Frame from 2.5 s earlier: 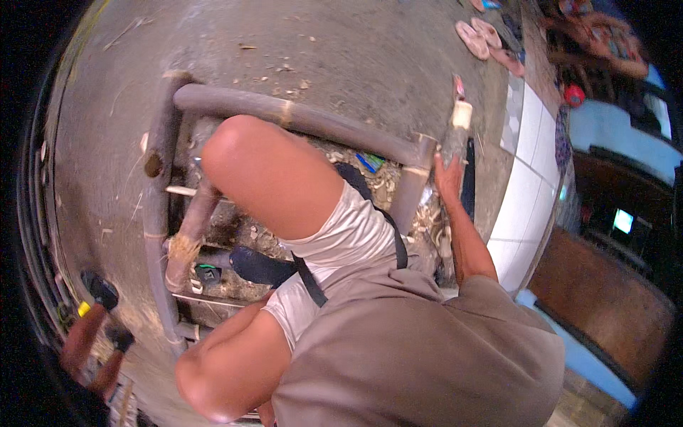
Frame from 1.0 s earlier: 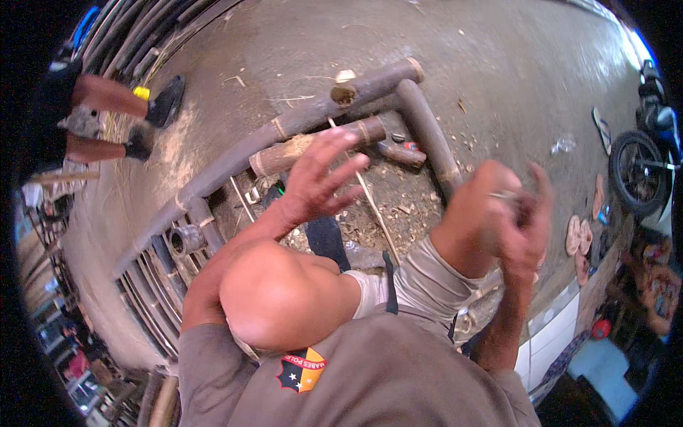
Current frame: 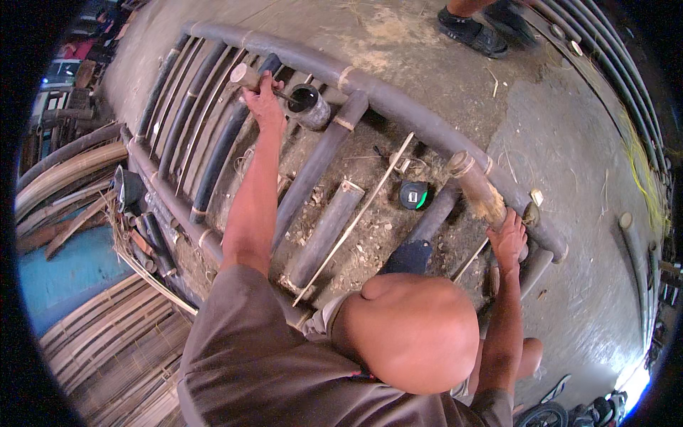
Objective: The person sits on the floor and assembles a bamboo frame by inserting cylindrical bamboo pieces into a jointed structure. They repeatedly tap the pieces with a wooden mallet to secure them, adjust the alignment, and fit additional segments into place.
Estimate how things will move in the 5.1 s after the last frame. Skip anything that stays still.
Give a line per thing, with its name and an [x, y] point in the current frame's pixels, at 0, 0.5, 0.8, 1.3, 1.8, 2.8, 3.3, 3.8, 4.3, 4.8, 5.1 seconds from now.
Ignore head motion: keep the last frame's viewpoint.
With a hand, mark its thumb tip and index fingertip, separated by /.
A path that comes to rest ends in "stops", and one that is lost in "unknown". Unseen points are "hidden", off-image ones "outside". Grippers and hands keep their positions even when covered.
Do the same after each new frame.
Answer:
frayed bamboo mallet: [486, 201] [529, 239] [599, 261] [592, 257] [596, 249] [621, 213] [608, 209] [564, 208] [593, 236] [606, 241] [619, 229]
wooden-handled chisel: [259, 82] [287, 43] [520, 116] [555, 182] [555, 187] [551, 185] [542, 185] [537, 198] [552, 189] stops
left hand: [269, 73]/[262, 75] [316, 41]/[310, 37] [537, 123]/[525, 117] [568, 187]/[557, 187] [567, 194]/[557, 194] [562, 193]/[553, 194] [552, 196]/[545, 193] [550, 216]/[547, 208] [561, 204]/[556, 195] [566, 205]/[561, 198] [565, 200]/[559, 193]
right hand: [489, 231]/[511, 210] [542, 282]/[559, 263] [577, 305]/[601, 287] [580, 273]/[583, 271] [583, 273]/[590, 266] [609, 229]/[620, 221] [590, 207]/[603, 191] [571, 237]/[590, 213] [580, 248]/[601, 233] [593, 258]/[612, 246] [608, 235]/[625, 223]

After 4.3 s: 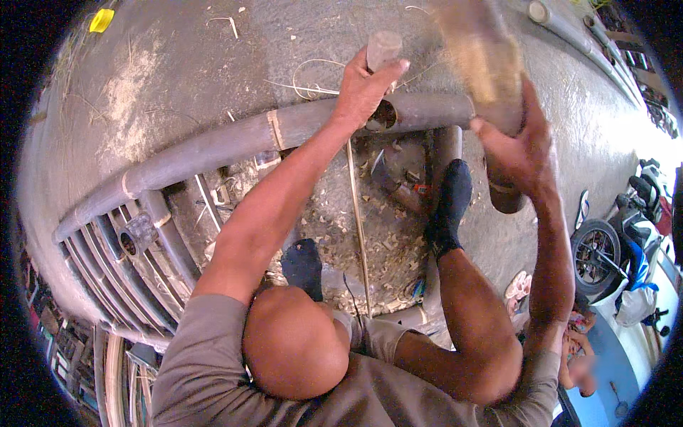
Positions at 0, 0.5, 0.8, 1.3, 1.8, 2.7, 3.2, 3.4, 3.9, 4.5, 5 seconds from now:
frayed bamboo mallet: [491, 85] [522, 78] [532, 50] [433, 57] [498, 73] [521, 93] [500, 108] [476, 112] [462, 119] [617, 334] [490, 218]
wooden-handled chisel: [382, 64] [393, 63] [389, 64] [391, 73] [394, 101] [390, 82] [368, 66] [399, 101] [375, 84] [404, 165] [393, 164]
left hand: [408, 72]/[397, 62] [419, 67]/[409, 59] [412, 62]/[399, 57] [415, 76]/[401, 63] [420, 112]/[413, 91] [415, 93]/[405, 87] [395, 68]/[385, 71] [420, 110]/[412, 101] [402, 90]/[390, 79] [397, 177]/[412, 166] [387, 172]/[403, 164]
right hand: [477, 124]/[503, 72] [513, 116]/[538, 74] [516, 71]/[538, 32] [450, 79]/[453, 25] [463, 127]/[490, 61] [505, 125]/[532, 80] [485, 155]/[523, 105] [471, 163]/[504, 111] [467, 175]/[492, 128] [571, 344]/[596, 307] [442, 245]/[469, 217]

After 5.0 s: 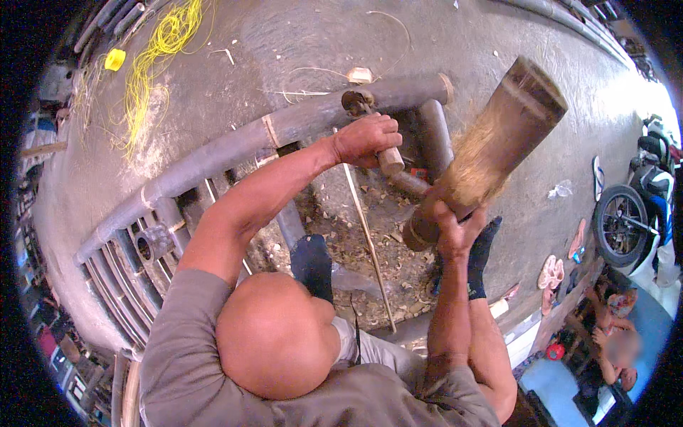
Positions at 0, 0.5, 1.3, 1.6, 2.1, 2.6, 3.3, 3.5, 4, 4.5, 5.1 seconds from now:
frayed bamboo mallet: [480, 165] [459, 174] [477, 187] [471, 154] [460, 163] [429, 172] [432, 170] [430, 172] [451, 195] [422, 143] [449, 158]
wooden-handled chisel: [382, 147] [382, 143] [383, 122] [386, 106] [388, 148] [383, 134] [381, 135] [381, 135] [377, 132] [372, 115] [397, 133]
left hand: [379, 158]/[391, 145] [379, 154]/[388, 139] [387, 137]/[391, 121] [390, 126]/[391, 108] [381, 160]/[400, 141] [383, 146]/[394, 128] [385, 149]/[391, 129] [385, 147]/[390, 130] [386, 139]/[386, 122] [388, 130]/[384, 109] [399, 145]/[405, 126]
right hand: [436, 201]/[461, 174] [417, 217]/[444, 192] [395, 201]/[433, 174] [396, 182]/[429, 163] [419, 198]/[447, 175] [398, 210]/[431, 183] [399, 210]/[427, 183] [396, 212]/[427, 185] [377, 197]/[414, 174] [380, 183]/[422, 152] [418, 189]/[451, 170]

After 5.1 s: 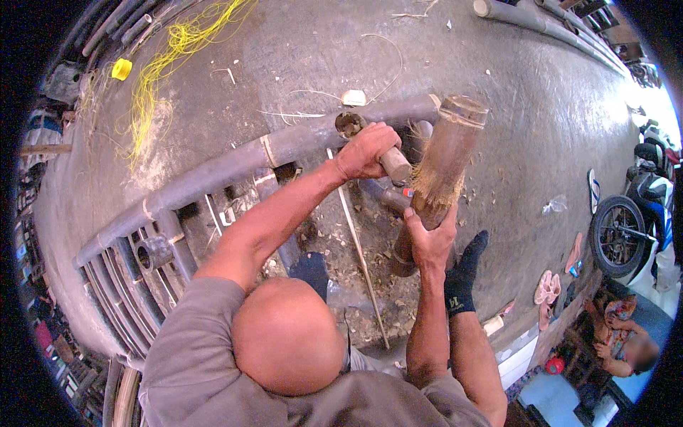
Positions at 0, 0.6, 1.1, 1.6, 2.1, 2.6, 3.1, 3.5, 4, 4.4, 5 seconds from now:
frayed bamboo mallet: [438, 179] [426, 175] [415, 168] [463, 170] [449, 170] [414, 206] [407, 205] [408, 208] [412, 205] [405, 205] [401, 202]
wooden-handled chisel: [386, 156] [374, 152] [378, 166] [377, 139] [383, 173] [337, 224] [326, 241] stops
left hand: [390, 167]/[396, 148] [384, 159]/[387, 141] [389, 171]/[393, 151] [384, 145]/[382, 128] [386, 179]/[386, 159] [353, 197]/[352, 166] [357, 148]/[355, 134] [360, 200]/[361, 182] [356, 162]/[359, 139] [350, 142]/[350, 136] [353, 141]/[350, 133]
right hand: [407, 210]/[440, 191] [385, 212]/[418, 188] [390, 204]/[424, 179] [407, 209]/[434, 188] [415, 201]/[448, 181] [397, 231]/[428, 216] [390, 231]/[423, 218] [390, 231]/[423, 218] [395, 229]/[427, 216] [389, 229]/[421, 216] [387, 227]/[419, 214]

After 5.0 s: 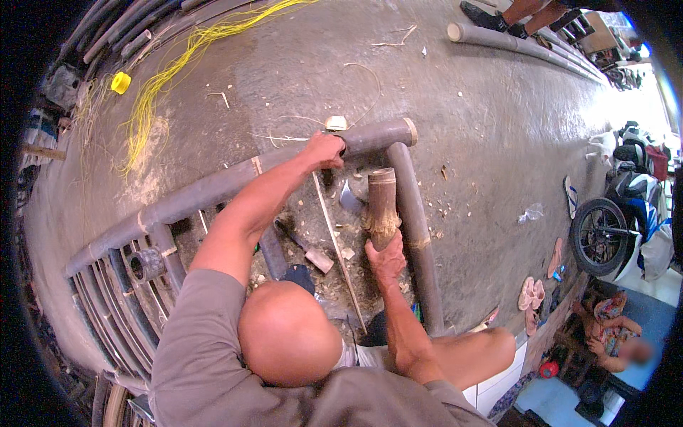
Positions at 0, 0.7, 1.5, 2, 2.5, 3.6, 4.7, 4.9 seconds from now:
frayed bamboo mallet: [382, 219] [388, 218] [391, 213] [384, 214] [384, 215] [382, 214] [429, 75] [544, 104]
short gray bamboo segment: hidden hidden [231, 316] [226, 318] [250, 198] [328, 115] [344, 111] [345, 113]
left hand: [337, 162]/[334, 155] [352, 160]/[343, 155] [272, 283]/[259, 272] [225, 296]/[215, 293] [241, 159]/[235, 150] [354, 96]/[298, 65] [377, 116]/[343, 77] [373, 119]/[339, 78]
right hand: [369, 243]/[400, 229] [376, 241]/[404, 229] [382, 235]/[409, 223] [374, 234]/[401, 223] [369, 235]/[399, 223] [366, 236]/[397, 221] [432, 144]/[475, 59] [444, 125]/[511, 58]

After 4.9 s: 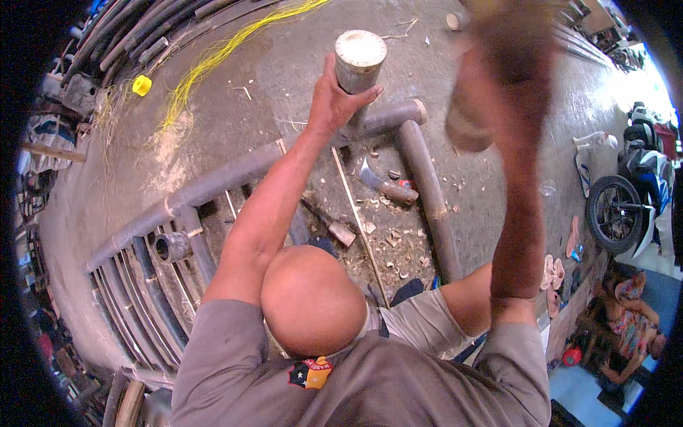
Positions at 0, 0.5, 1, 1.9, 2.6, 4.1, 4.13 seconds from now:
frayed bamboo mallet: [507, 43] [529, 39] [412, 170] [372, 210] stops
short gray bamboo segment: [357, 80] [361, 79] [358, 77] [357, 80] [365, 58] [242, 269] [242, 269]
curved-blade knife: [385, 187] [385, 187] [385, 187] [385, 187] [385, 187] [398, 159] [395, 146]
left hand: [382, 89]/[350, 58] [385, 92]/[357, 55] [384, 94]/[356, 54] [367, 109]/[362, 85] [384, 98]/[364, 61] [248, 173]/[231, 161] [265, 151]/[249, 134]
right hand: [434, 73]/[479, 17] [447, 64]/[477, 16] [395, 196]/[429, 170] [493, 34]/[458, 24] [385, 23]/[349, 44] [414, 171]/[413, 154] [412, 156]/[410, 139]

